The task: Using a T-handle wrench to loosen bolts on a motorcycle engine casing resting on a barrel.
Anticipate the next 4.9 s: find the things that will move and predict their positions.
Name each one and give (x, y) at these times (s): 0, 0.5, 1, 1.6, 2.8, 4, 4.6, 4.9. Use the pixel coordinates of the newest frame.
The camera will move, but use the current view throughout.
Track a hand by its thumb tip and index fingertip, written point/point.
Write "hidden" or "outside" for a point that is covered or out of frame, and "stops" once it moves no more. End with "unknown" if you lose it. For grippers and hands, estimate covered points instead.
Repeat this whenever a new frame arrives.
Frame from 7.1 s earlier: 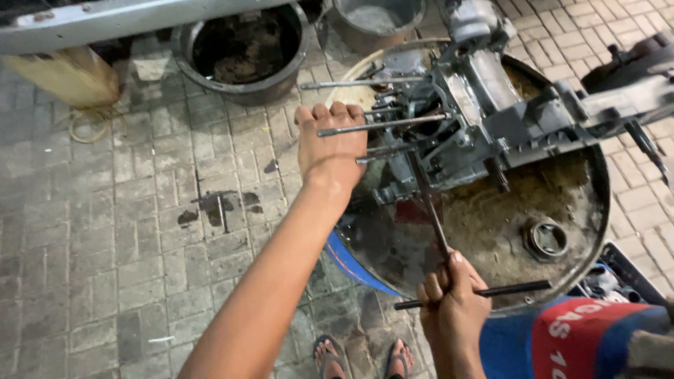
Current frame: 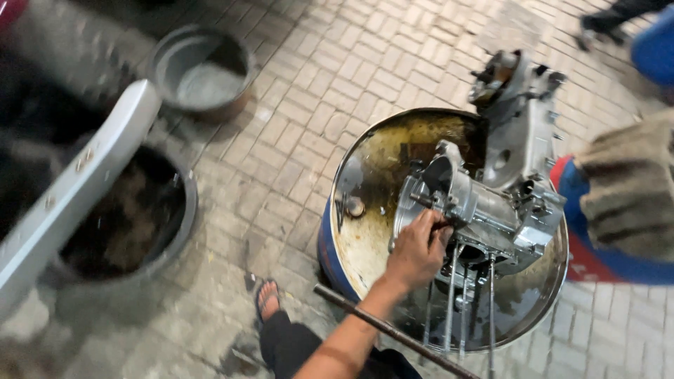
black T-handle wrench: hidden hidden hidden (327, 277) (379, 200) (359, 194) (357, 188) (362, 189)
left hand: (448, 231)/(448, 234) (458, 237)/(452, 233) (449, 229)/(441, 235) (417, 227)/(421, 240) (376, 199)/(370, 214) (378, 202)/(371, 213) (382, 202)/(375, 214) (384, 197)/(379, 206)

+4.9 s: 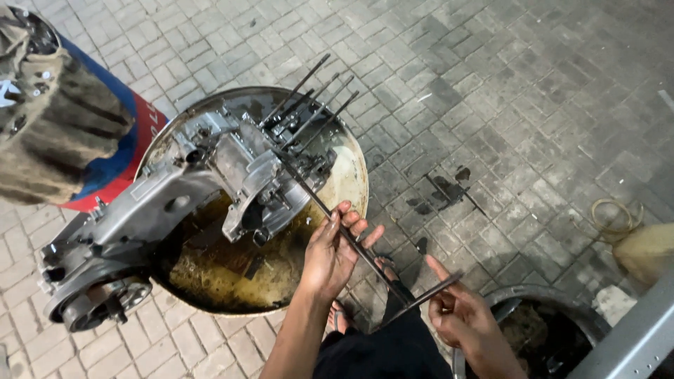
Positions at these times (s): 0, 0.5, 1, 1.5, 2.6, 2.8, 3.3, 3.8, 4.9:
black T-handle wrench: (350, 236) (348, 237) (348, 229) (350, 230) (289, 312) (264, 334) (251, 333) (233, 338) outside
long steel casing bolt: hidden hidden hidden hidden (310, 220) (337, 247) (344, 258) (343, 247) (289, 306)
left hand: (337, 216)/(347, 210) (334, 214)/(344, 206) (333, 209)/(341, 202) (328, 207)/(338, 198) (289, 306)/(293, 294) (258, 325)/(265, 313) (249, 323)/(259, 313) (233, 329)/(242, 317) (250, 373)/(254, 354)
right hand: (427, 323)/(425, 273) (429, 307)/(433, 259) (432, 326)/(439, 285) (475, 243)/(470, 239) (312, 227)/(320, 232) (336, 249)/(345, 254) (338, 255)/(358, 265) (335, 243)/(350, 252) (293, 311)/(305, 306)

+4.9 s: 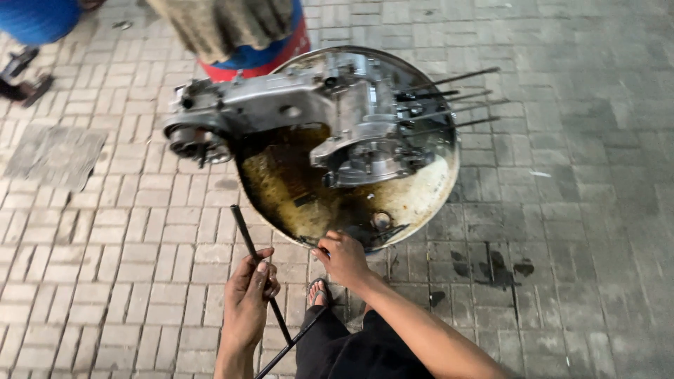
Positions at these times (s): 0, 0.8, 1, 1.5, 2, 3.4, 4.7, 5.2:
black T-handle wrench: (261, 274) (241, 268) (235, 269) (241, 266) (248, 262) (355, 233) (343, 241) (349, 240)
long steel casing bolt: (312, 245) (441, 178) (440, 171) stops
left hand: (263, 262)/(273, 252) (242, 258)/(253, 249) (236, 259)/(248, 251) (242, 259)/(253, 249) (251, 251)/(263, 242) (353, 205)/(357, 205) (350, 236)/(360, 231) (348, 257)/(352, 247)
right hand: (314, 250)/(325, 254) (431, 183)/(438, 192) (427, 178)/(437, 185) (423, 179)/(438, 182) (424, 181)/(440, 179) (353, 292)/(361, 302) (372, 320)/(373, 305) (318, 341)/(353, 314)

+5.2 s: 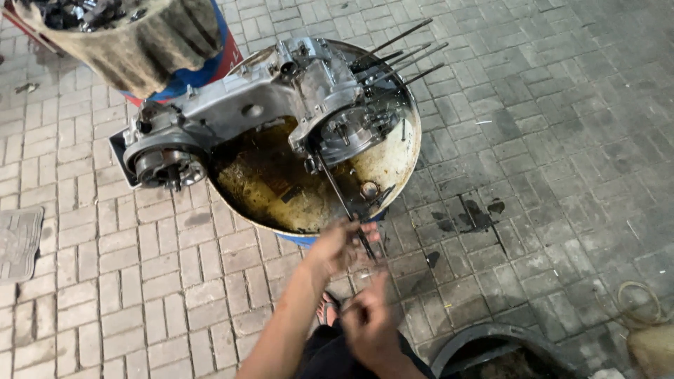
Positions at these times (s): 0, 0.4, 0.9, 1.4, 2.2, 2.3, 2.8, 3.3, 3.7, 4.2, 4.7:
left hand: (351, 226)/(351, 218) (354, 211)/(353, 210) (356, 214)/(354, 212) (350, 205)/(366, 199) (350, 197)/(354, 193) (350, 198)/(350, 196) (347, 196)/(349, 195) (349, 208)/(346, 204) (356, 221)/(353, 214) (352, 211)/(351, 203) (346, 202)/(348, 196)
right hand: (351, 307)/(374, 272) (387, 312)/(389, 286) (397, 271)/(373, 275) (372, 287)/(388, 254) (372, 302)/(377, 268) (386, 287)/(401, 255) (390, 275)/(395, 261) (389, 268)/(380, 267) (350, 299)/(353, 282) (371, 300)/(375, 278) (380, 289)/(382, 290)

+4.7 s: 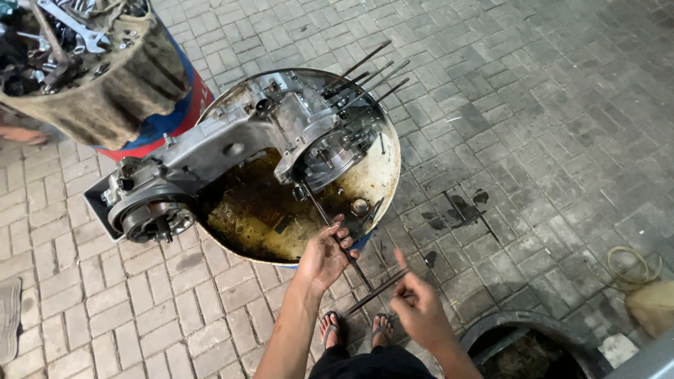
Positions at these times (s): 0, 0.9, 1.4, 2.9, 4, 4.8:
black T-handle wrench: (338, 237) (341, 232) (340, 230) (348, 230) (206, 378) (323, 268)
long steel casing bolt: hidden hidden hidden hidden (298, 188) (386, 139)
left hand: (339, 225)/(341, 217) (339, 215)/(338, 208) (338, 212)/(333, 212) (334, 203)/(331, 209) (211, 360)/(224, 353) (330, 259)/(340, 256)
right hand: (387, 304)/(389, 305) (389, 308)/(383, 260) (378, 333)/(362, 289) (408, 304)/(402, 301) (307, 188)/(312, 198) (386, 154)/(388, 151)

